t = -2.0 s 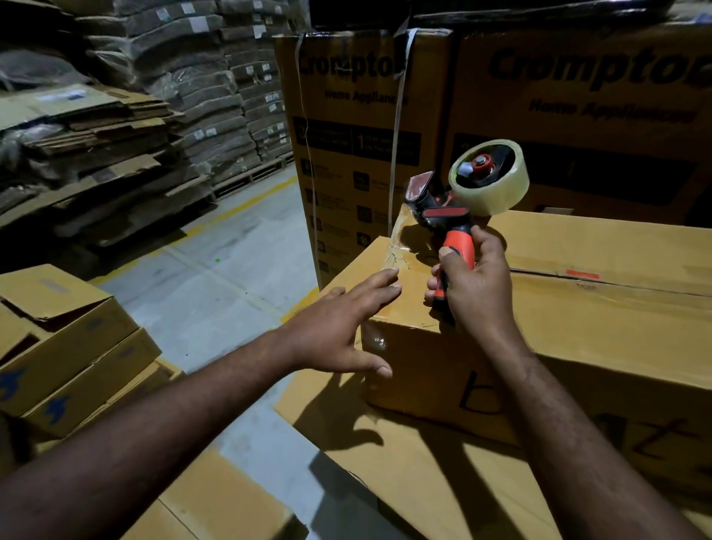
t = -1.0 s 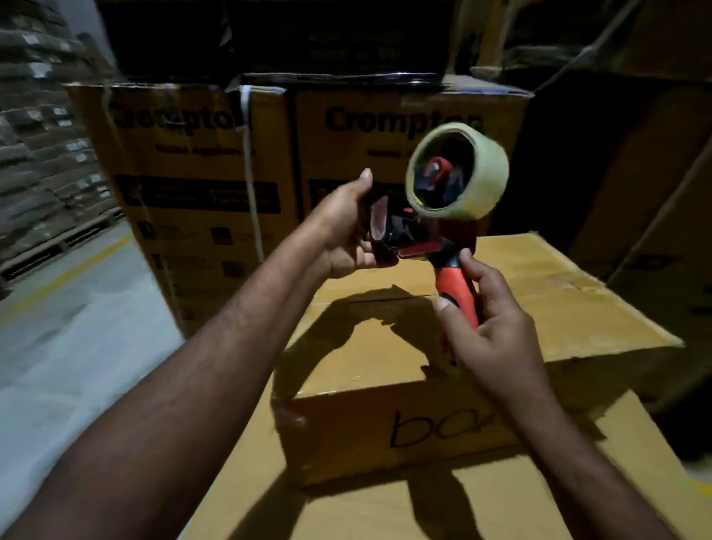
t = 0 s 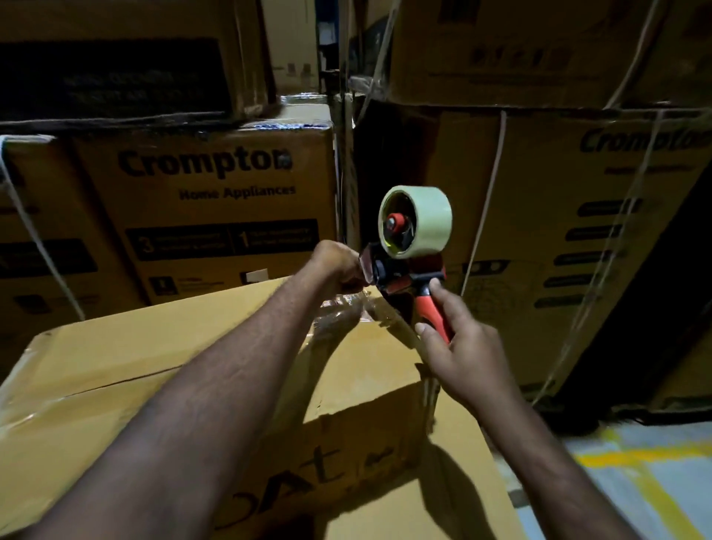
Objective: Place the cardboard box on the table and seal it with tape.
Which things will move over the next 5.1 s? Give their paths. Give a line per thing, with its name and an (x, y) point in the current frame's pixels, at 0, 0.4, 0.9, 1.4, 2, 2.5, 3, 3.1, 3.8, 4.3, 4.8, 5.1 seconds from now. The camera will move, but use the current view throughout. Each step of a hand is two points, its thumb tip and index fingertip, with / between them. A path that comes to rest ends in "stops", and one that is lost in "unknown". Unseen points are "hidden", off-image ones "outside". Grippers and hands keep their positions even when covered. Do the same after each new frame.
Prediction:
red-handled tape dispenser: (413, 271) (401, 259) (388, 261) (383, 257) (376, 257) (391, 271) (402, 279) (408, 284) (425, 299) (427, 322) (426, 337) (430, 349)
left hand: (366, 275)/(366, 271) (353, 250)/(357, 245) (344, 250)/(347, 250) (350, 264)/(342, 263) (357, 261)/(359, 270) (360, 258)/(351, 262) (374, 275)/(377, 279) (375, 276)/(377, 281) (394, 297)/(387, 312) (375, 296)/(376, 304) (394, 316)/(393, 332) (399, 315)/(385, 334)
right hand: (420, 325)/(434, 276) (409, 300)/(423, 261) (399, 294)/(410, 260) (395, 291)/(403, 254) (392, 288)/(394, 250) (410, 307)/(413, 265) (421, 311)/(423, 268) (428, 319)/(431, 275) (447, 339)/(452, 291) (445, 375)/(454, 320) (448, 389)/(455, 329) (457, 405)/(462, 342)

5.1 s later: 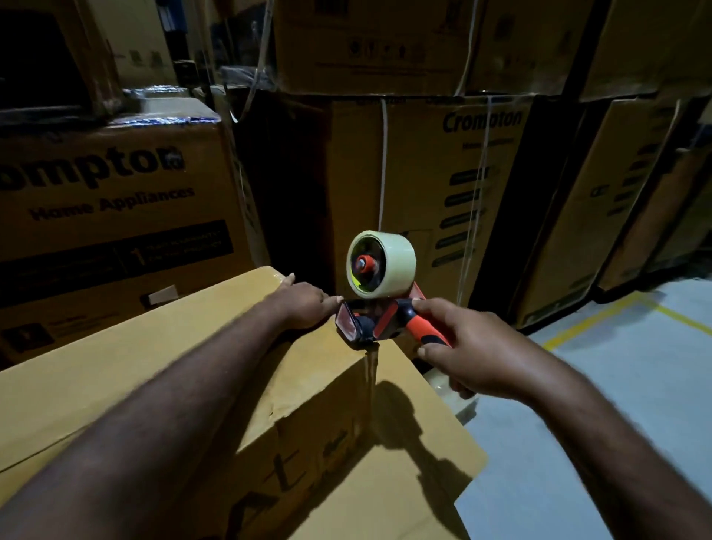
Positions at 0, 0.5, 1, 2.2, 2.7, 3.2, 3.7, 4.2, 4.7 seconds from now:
red-handled tape dispenser: (385, 308) (412, 331) (456, 362) (464, 411) (437, 395) (440, 402) (469, 402) (416, 418) (342, 385)
boAt cardboard box: (195, 401) (195, 401) (195, 401) (195, 401) (195, 401) (195, 401) (195, 401) (53, 532) (8, 522)
left hand: (338, 294)/(328, 316) (357, 313)/(355, 327) (365, 320)/(351, 340) (382, 343)/(371, 358) (372, 349)/(369, 331) (375, 347)/(370, 339) (373, 365)/(360, 358) (342, 478)/(317, 449) outside/(234, 510)
right hand: (419, 345)/(408, 295) (445, 372)/(436, 316) (463, 409)/(460, 348) (461, 459)/(461, 398) (435, 445)/(433, 391) (431, 455)/(434, 396) (461, 446)/(461, 403) (405, 424)/(396, 417) (336, 412)/(341, 397)

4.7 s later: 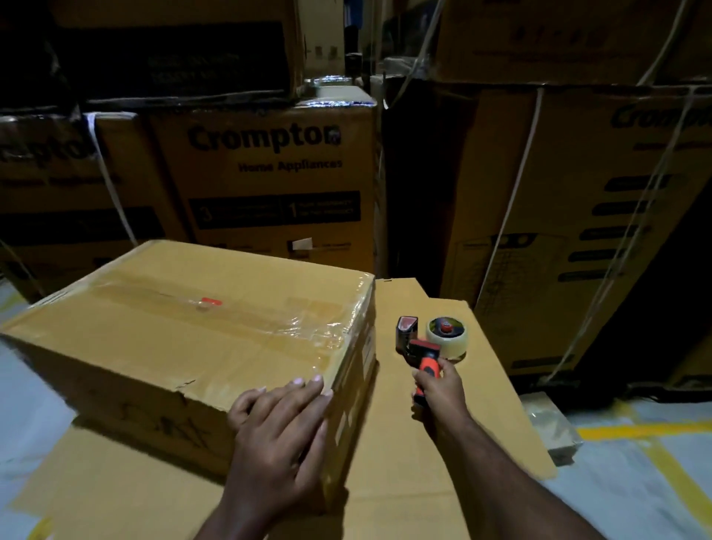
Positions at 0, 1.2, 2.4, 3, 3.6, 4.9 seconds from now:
red-handled tape dispenser: (428, 347) (423, 333) stops
boAt cardboard box: (206, 345) (195, 335) (277, 308) stops
left hand: (322, 418)/(328, 393) (346, 410)/(364, 359) (388, 278)/(377, 250) (386, 265)/(379, 248) (377, 247)/(375, 253) (382, 248)/(382, 251)
right hand: (417, 373)/(425, 362) (343, 304)/(350, 280) (374, 326)/(381, 320) (381, 290)/(381, 284) (378, 271)/(380, 271) (372, 260)/(372, 271)

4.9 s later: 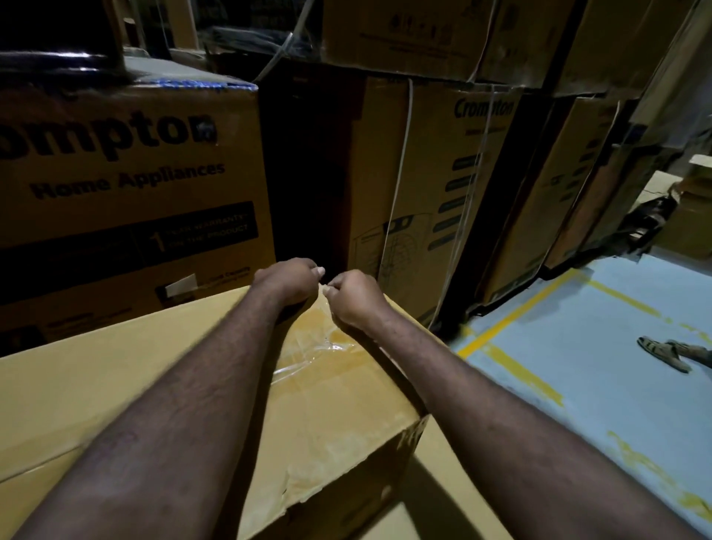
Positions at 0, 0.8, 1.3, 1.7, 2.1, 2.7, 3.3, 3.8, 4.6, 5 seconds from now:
boAt cardboard box: (211, 423) (211, 423) (211, 423) (211, 423) (95, 534) outside outside outside outside outside
left hand: (320, 267)/(313, 270) (333, 281)/(335, 272) (362, 309)/(354, 307) (351, 369)/(343, 330) (191, 451)/(166, 396) (90, 524)/(24, 477) outside outside outside outside
right hand: (326, 287)/(327, 299) (412, 362)/(418, 353) (414, 415)/(418, 371) (408, 411)/(413, 369) (392, 404)/(401, 361) (344, 352)/(344, 331) outside/(168, 500) (183, 443)/(192, 425) outside outside

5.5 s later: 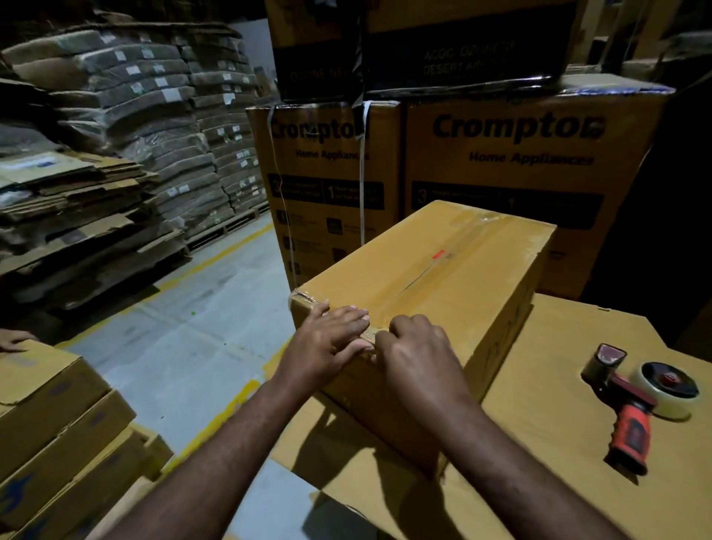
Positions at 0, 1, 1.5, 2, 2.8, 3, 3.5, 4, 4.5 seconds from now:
boAt cardboard box: (434, 306) (427, 305) (422, 313) (417, 306) (405, 305) (408, 308) (417, 306) (704, 228) hidden
left hand: (370, 341)/(367, 316) (298, 299)/(305, 288) (297, 303)/(302, 296) (347, 303)/(351, 278) (358, 314)/(363, 298) (322, 280)/(313, 268) (326, 273)/(339, 272) (487, 223)/(505, 210) outside
right hand: (378, 361)/(383, 353) (304, 328)/(306, 310) (331, 323)/(330, 310) (384, 354)/(381, 346) (433, 382)/(449, 374) (435, 354)/(486, 349) (475, 327)/(501, 328) outside unknown

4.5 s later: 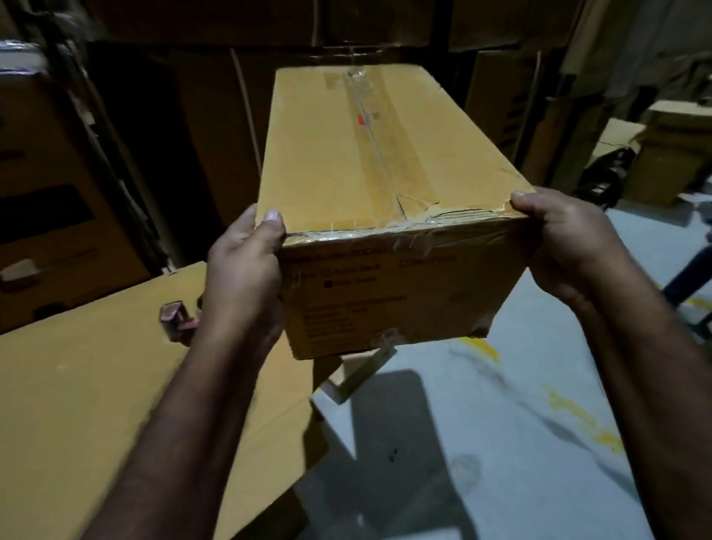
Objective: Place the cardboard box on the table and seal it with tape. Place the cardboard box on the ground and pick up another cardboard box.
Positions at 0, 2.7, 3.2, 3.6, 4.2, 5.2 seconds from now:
boAt cardboard box: (384, 200) hidden (417, 394) (417, 394) hidden hidden

